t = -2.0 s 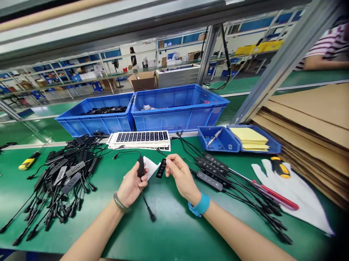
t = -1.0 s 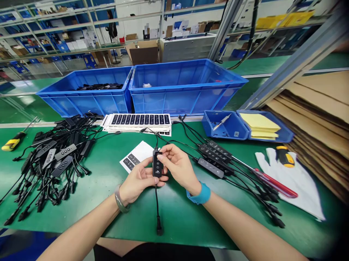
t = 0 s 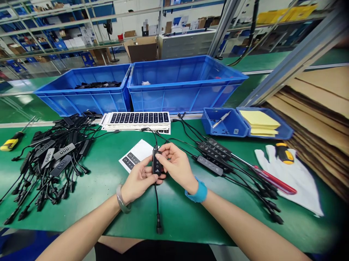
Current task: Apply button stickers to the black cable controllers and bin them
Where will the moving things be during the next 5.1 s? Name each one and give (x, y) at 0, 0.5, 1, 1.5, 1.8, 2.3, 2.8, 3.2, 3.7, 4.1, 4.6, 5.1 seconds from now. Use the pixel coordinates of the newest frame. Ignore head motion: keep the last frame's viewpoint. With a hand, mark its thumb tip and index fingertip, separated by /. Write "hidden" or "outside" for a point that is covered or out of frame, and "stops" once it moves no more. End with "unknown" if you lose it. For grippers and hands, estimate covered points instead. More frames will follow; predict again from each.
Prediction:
small white sticker backing sheet: (136, 156) (136, 156) (136, 156) (141, 156) (146, 161) (152, 174) (137, 153) (128, 149) stops
black button sticker: (134, 159) (134, 159) (134, 159) (134, 159) (141, 166) (155, 176) (157, 155) (158, 159) (163, 156) (156, 165) stops
black cable controller: hidden hidden hidden hidden hidden hidden hidden (61, 146) (119, 142) (153, 162) stops
black button sticker: (128, 163) (128, 163) (128, 163) (128, 163) (137, 172) (149, 177) (129, 161) (120, 155) stops
left hand: (163, 176)/(160, 157) (164, 176)/(164, 169) (158, 165)/(163, 163) (136, 163)/(130, 142) (139, 163)/(141, 148) (151, 168)/(146, 149) (125, 152)/(125, 138) (64, 147)/(56, 146) (126, 149)/(128, 140) (159, 177)/(157, 157) (160, 178)/(159, 159) (159, 178)/(159, 159)
right hand: (156, 155)/(159, 152) (148, 165)/(150, 153) (155, 160)/(151, 146) (199, 138)/(198, 130) (167, 149)/(161, 146) (151, 160)/(150, 161) (164, 151)/(165, 152) (165, 148)/(167, 148) (166, 144)/(168, 145) (158, 153)/(162, 151) stops

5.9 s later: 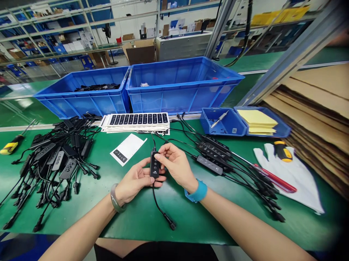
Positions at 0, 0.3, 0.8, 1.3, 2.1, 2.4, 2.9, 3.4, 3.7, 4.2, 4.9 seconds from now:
small white sticker backing sheet: (128, 149) (128, 149) (128, 149) (128, 149) (128, 149) (128, 149) (130, 149) (150, 159) (155, 160) (154, 156) (119, 120)
black button sticker: (120, 156) (120, 156) (120, 156) (120, 156) (120, 156) (120, 156) (121, 157) (145, 167) (150, 169) (144, 160) (133, 139)
left hand: (159, 177)/(159, 159) (160, 177)/(159, 160) (160, 177)/(158, 159) (161, 176)/(158, 160) (161, 174)/(163, 171) (157, 166)/(159, 175) (124, 153)/(115, 137) (141, 157)/(146, 155) (148, 161)/(146, 154) (147, 162)/(146, 152) (114, 142)/(116, 135)
right hand: (155, 155)/(159, 153) (156, 155)/(160, 153) (155, 155)/(158, 155) (154, 156)/(158, 156) (158, 149)/(150, 155) (152, 162)/(148, 148) (193, 141)/(191, 129) (152, 163)/(147, 161) (149, 168)/(143, 164) (151, 171)/(148, 174) (142, 128)/(147, 131)

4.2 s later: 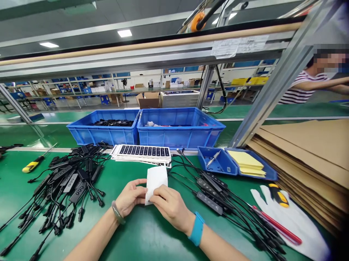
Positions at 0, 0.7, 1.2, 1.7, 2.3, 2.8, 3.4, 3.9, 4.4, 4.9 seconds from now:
small white sticker backing sheet: (156, 184) (137, 152) hidden hidden hidden hidden hidden hidden hidden hidden
black button sticker: (148, 187) (140, 168) (155, 139) (159, 182) (157, 194) stops
black cable controller: hidden hidden (78, 170) (132, 180) (155, 195) (155, 195) stops
left hand: (151, 190)/(150, 182) (125, 168)/(127, 163) (85, 169)/(75, 166) (139, 182)/(138, 172) (161, 211)/(158, 189) (161, 208)/(158, 189) (160, 208)/(158, 189) (160, 210)/(158, 189) (160, 206)/(158, 189) (161, 207)/(159, 190)
right hand: (154, 198)/(151, 203) (150, 159)/(153, 162) (161, 135)/(164, 136) (164, 173)/(165, 175) (156, 183)/(159, 185) stops

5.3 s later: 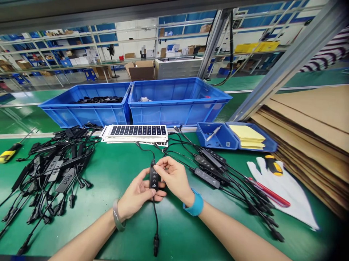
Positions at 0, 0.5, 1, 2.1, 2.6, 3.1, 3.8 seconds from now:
black cable controller: (154, 178) (154, 178) (153, 176) (168, 170) hidden hidden hidden
long sheet of button stickers: (138, 130) (138, 130) (138, 130) (138, 130) (138, 130) (135, 132) (125, 155)
left hand: (160, 189)/(156, 171) (160, 189)/(156, 172) (162, 195)/(159, 174) (156, 178)/(163, 179) unknown
right hand: (154, 165)/(158, 167) (154, 165)/(157, 167) (147, 186)/(150, 158) (165, 158)/(159, 152) (194, 176)/(195, 157) (159, 142)/(158, 133) (155, 164)/(150, 163)

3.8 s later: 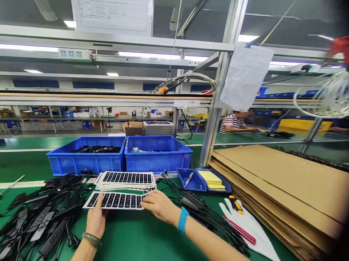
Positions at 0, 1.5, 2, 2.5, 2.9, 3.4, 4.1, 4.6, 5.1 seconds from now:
long sheet of button stickers: (118, 201) hidden hidden (113, 236) (114, 233) (110, 220) (114, 213) stops
black button sticker: (145, 202) hidden hidden (147, 223) (149, 227) (151, 211) (149, 216) (151, 216) (151, 213)

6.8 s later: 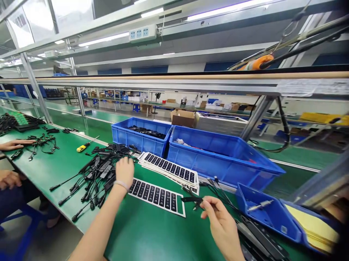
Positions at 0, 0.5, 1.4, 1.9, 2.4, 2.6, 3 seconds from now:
black button sticker: (191, 199) (196, 199) (189, 221) (189, 221) (189, 221) (189, 222) (188, 224)
black cable controller: hidden (148, 160) (187, 220) (187, 220) (187, 220) stops
left hand: (131, 167)/(136, 165) (151, 160)/(150, 161) (194, 239)/(189, 217) (194, 238)/(189, 216) (194, 234)/(187, 216) stops
right hand: (204, 201)/(202, 201) (210, 200)/(208, 203) (191, 208)/(193, 212) stops

